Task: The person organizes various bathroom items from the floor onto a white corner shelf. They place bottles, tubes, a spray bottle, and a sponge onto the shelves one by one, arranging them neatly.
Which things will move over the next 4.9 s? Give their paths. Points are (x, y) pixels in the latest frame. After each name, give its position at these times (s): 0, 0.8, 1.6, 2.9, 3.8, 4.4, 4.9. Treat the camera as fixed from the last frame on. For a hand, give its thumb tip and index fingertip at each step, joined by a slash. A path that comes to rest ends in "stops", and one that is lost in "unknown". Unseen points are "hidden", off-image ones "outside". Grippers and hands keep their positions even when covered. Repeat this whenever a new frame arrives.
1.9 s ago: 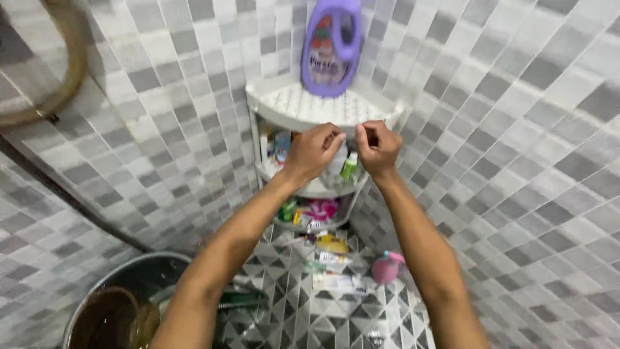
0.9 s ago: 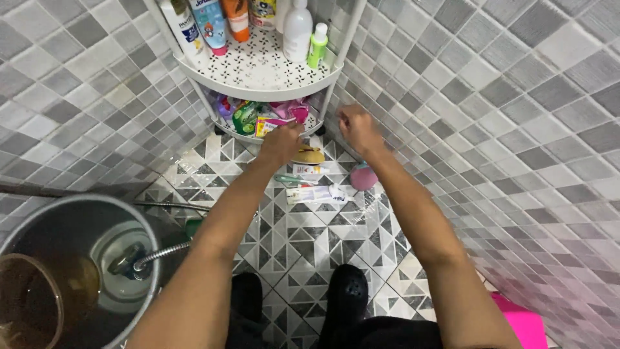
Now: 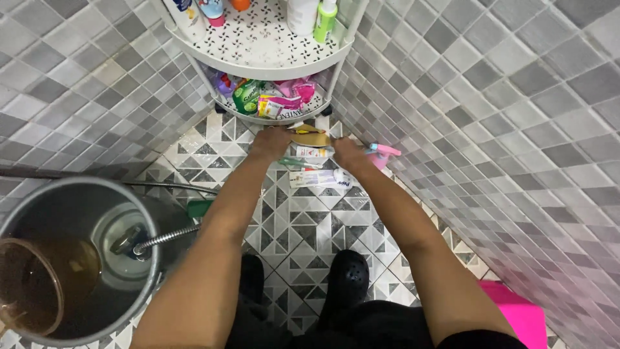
pink spray bottle: (378, 158) (362, 161) (363, 152) outside outside outside outside
left hand: (283, 141)/(290, 139) (316, 135)/(319, 132) (373, 137)/(371, 134) outside outside outside outside
right hand: (336, 155)/(332, 147) (354, 142)/(355, 138) (381, 148)/(383, 147) outside outside outside outside

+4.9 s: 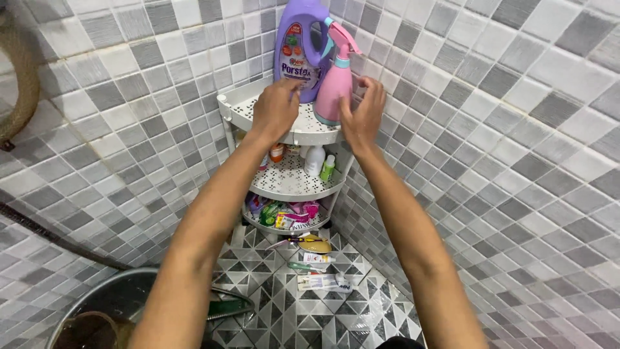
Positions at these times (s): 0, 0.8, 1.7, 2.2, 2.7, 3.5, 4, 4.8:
large white tube: (318, 281) (318, 281) (318, 281) (311, 284) (315, 263) (315, 247) (313, 231) (296, 163)
left hand: (296, 93)/(303, 86) (309, 195)/(312, 190) (292, 243)/(295, 238) (298, 253)/(299, 253) (310, 254)/(310, 254) (308, 242)/(304, 245) (298, 232)/(297, 229) (271, 156)/(272, 150)
right hand: (342, 92)/(358, 80) (335, 185)/(334, 188) (344, 243)/(342, 239) (333, 282)/(332, 271) (333, 253)/(329, 248) (330, 242)/(329, 237) (333, 224)/(334, 220) (326, 165)/(331, 159)

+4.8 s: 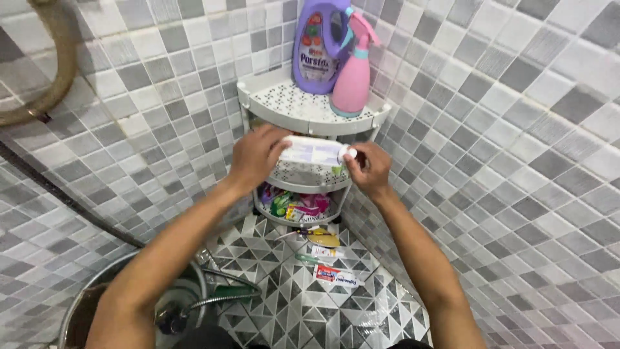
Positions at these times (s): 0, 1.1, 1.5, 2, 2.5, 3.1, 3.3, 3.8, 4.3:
large white tube: (313, 151) (299, 95) (298, 96) (297, 99) (294, 98) (295, 100) (295, 103) (298, 93) (298, 93)
left hand: (290, 142)/(291, 137) (282, 90)/(285, 90) (276, 95)/(280, 96) (274, 94)/(279, 91) (272, 95)/(279, 94) (272, 94)/(279, 94) (274, 95)/(281, 92) (307, 94)/(308, 92) (331, 185)/(336, 183)
right hand: (343, 154)/(348, 148) (321, 102)/(324, 100) (327, 101)/(330, 100) (323, 109)/(325, 103) (323, 104)/(322, 102) (321, 105)/(320, 104) (323, 102)/(323, 100) (341, 94)/(340, 95) (355, 187)/(356, 187)

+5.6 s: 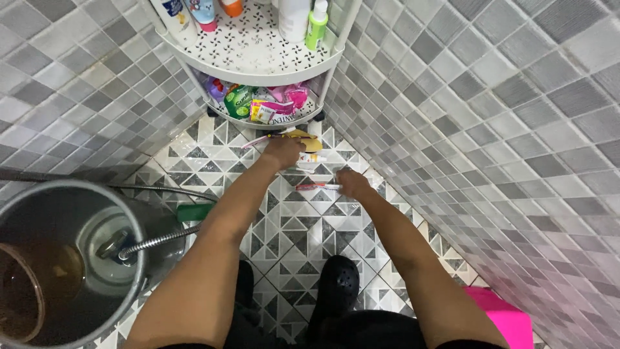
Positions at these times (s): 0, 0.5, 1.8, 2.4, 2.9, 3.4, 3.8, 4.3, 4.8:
red and white Pepsodent toothpaste tube: (319, 186) (323, 150) outside outside outside outside outside stops
left hand: (294, 152)/(299, 154) (309, 152)/(305, 148) outside outside outside outside outside (295, 58)/(293, 49) (282, 113)/(281, 106)
right hand: (337, 191)/(339, 182) (341, 151)/(341, 144) outside outside outside outside outside (330, 1)/(341, 43) (346, 96)/(351, 98)

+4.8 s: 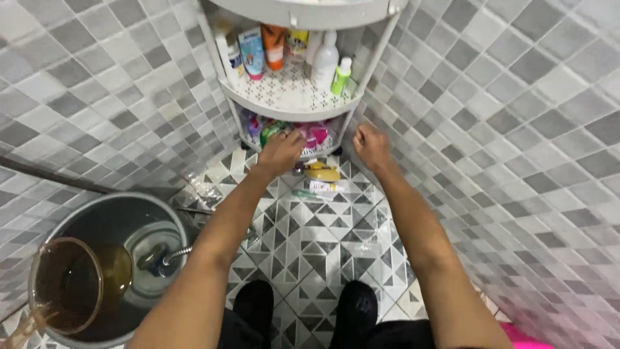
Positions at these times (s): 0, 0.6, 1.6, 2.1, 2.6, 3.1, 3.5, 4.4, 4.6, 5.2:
small white and yellow tube: (325, 187) (325, 187) (331, 188) (331, 168) (321, 154) (301, 127) outside outside outside outside
left hand: (302, 148)/(302, 143) (310, 179)/(311, 181) (308, 179)/(309, 183) (318, 169)/(314, 164) (306, 153)/(301, 155) (283, 123)/(284, 117) outside outside outside outside
right hand: (356, 135)/(360, 137) (347, 180)/(346, 177) (347, 183)/(347, 182) (349, 164)/(348, 163) (337, 152)/(335, 147) (324, 135)/(320, 124) outside outside outside outside

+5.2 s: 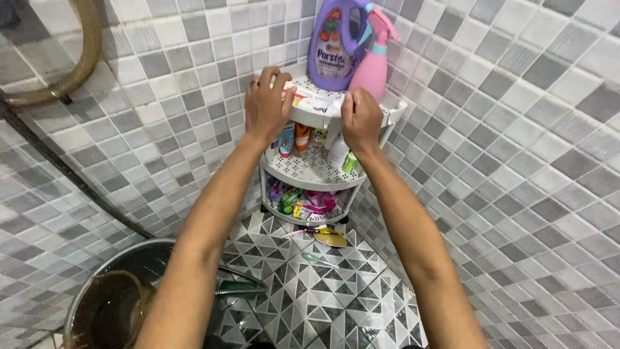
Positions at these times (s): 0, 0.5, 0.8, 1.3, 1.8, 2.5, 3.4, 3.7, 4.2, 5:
pink and white toothbrush: (295, 233) (295, 233) (295, 233) hidden hidden hidden (311, 221) (308, 221) (308, 220) (296, 160)
yellow and dark purple toothbrush: (321, 231) (321, 231) (321, 231) (321, 231) (321, 231) (328, 230) (335, 219) (333, 218) (337, 216) (342, 166)
left hand: (292, 86)/(288, 79) (298, 177)/(294, 173) (302, 208)/(300, 202) (306, 221)/(306, 217) (298, 233)/(298, 230) (302, 232)/(301, 231) (298, 222)/(298, 220) (288, 223)/(292, 221) (288, 219)/(297, 215) (283, 169)/(285, 165)
right hand: (348, 92)/(349, 108) (346, 182)/(351, 193) (354, 207)/(358, 210) (351, 225)/(351, 222) (345, 232)/(343, 225) (344, 232)/(343, 230) (353, 218)/(353, 218) (348, 219)/(348, 218) (348, 217)/(347, 213) (358, 164)/(360, 165)

